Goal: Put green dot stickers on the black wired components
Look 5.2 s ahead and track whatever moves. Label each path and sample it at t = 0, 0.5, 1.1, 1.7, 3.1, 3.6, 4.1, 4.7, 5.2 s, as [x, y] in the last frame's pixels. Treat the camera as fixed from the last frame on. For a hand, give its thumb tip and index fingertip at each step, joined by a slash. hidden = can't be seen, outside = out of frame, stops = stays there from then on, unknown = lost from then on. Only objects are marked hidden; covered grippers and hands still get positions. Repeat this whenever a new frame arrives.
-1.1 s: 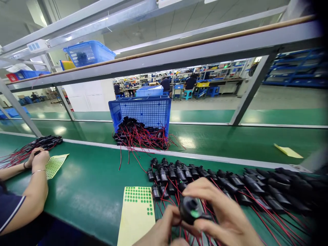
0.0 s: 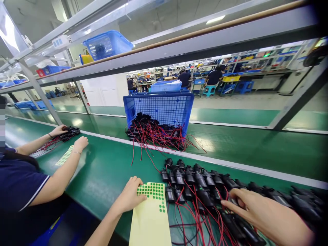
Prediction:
yellow sheet of green dot stickers: [150, 216] [168, 226] [173, 225] [174, 224] [152, 202] stops
black wired pump: hidden hidden hidden hidden hidden [168, 113] [165, 156] [171, 194] [173, 202]
left hand: [144, 197]/[143, 190] [168, 209]/[167, 203] [169, 209]/[171, 205] [170, 205]/[176, 202] [172, 127]/[170, 124] [172, 114]/[169, 113] [176, 164]/[174, 159] [197, 198]/[181, 194] [198, 205]/[185, 200]
right hand: [220, 198]/[230, 203] [172, 194]/[169, 197] [174, 199]/[170, 199] [176, 201]/[170, 198] unknown

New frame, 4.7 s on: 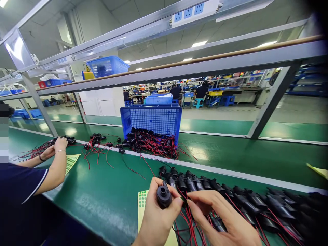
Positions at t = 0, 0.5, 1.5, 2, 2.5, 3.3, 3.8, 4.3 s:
black wired pump: [163, 195] [165, 202] [178, 220] [180, 222] [182, 227] [183, 217] [181, 219] [180, 218]
left hand: [185, 196]/[172, 196] [185, 202]/[175, 200] [191, 240]/[184, 223] [197, 241]/[185, 225] [201, 245]/[187, 227] [185, 227]/[188, 214] [182, 223]/[186, 216] [184, 226]/[184, 216]
right hand: [190, 202]/[187, 201] [188, 202]/[189, 210] [191, 217]/[193, 231] unknown

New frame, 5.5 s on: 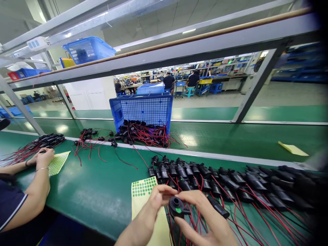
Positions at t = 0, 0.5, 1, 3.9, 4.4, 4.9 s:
yellow sheet of green dot stickers: [146, 207] [145, 212] [155, 214] [136, 208] stops
black wired pump: [177, 207] [248, 210] hidden hidden hidden hidden
black wired pump: hidden hidden hidden [158, 168] [141, 186] [145, 184]
left hand: [159, 193]/[171, 191] [138, 191]/[137, 183] [151, 191]/[148, 188] [165, 182]/[153, 168] [150, 192]/[150, 177] [151, 188]/[150, 178]
right hand: [182, 213]/[178, 202] [245, 210]/[248, 214] unknown

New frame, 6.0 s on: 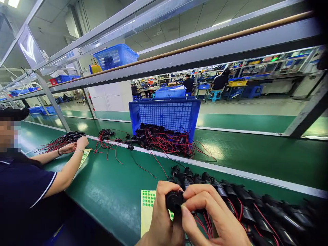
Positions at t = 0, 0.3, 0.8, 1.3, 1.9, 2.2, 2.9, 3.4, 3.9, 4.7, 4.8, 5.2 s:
black wired pump: [174, 201] [177, 198] [172, 194] [169, 197] [172, 197] [172, 197] [171, 197] [176, 195] [171, 188] [173, 196] [173, 198] [177, 209]
left hand: [179, 204]/[178, 191] [188, 208]/[183, 191] [170, 203]/[178, 185] unknown
right hand: [185, 203]/[188, 216] [184, 197]/[177, 182] [178, 199]/[172, 184] [176, 200]/[170, 189] [179, 199]/[173, 188] [179, 199]/[172, 189] [176, 198]/[169, 186] [182, 195]/[174, 185] [187, 186]/[180, 175] [188, 205]/[183, 194] [187, 207]/[182, 199] [186, 210]/[179, 207]

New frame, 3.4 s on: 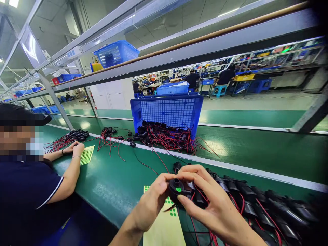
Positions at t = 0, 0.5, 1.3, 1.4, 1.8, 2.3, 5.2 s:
black wired pump: [177, 189] [172, 182] [174, 190] [174, 192] [178, 202] [277, 217] hidden
left hand: [166, 182]/[184, 182] [175, 190]/[177, 181] [183, 207]/[176, 192] [183, 210]/[175, 194] [186, 221]/[179, 203] [158, 199]/[153, 183] [169, 150]/[165, 142]
right hand: [183, 189]/[175, 180] [188, 181]/[181, 170] [188, 198]/[183, 188] [188, 200]/[182, 192] [187, 203]/[180, 200] [286, 229]/[278, 210] [214, 174]/[216, 182]

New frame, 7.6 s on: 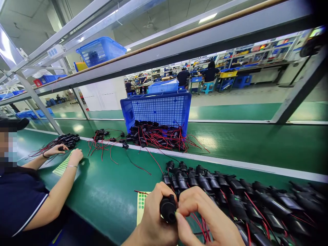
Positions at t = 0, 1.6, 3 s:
black wired pump: [168, 208] [171, 201] [227, 195]
left hand: [181, 214]/[173, 208] [172, 203]/[180, 198] unknown
right hand: [181, 208]/[184, 221] [174, 200]/[170, 198] [219, 191]/[233, 200]

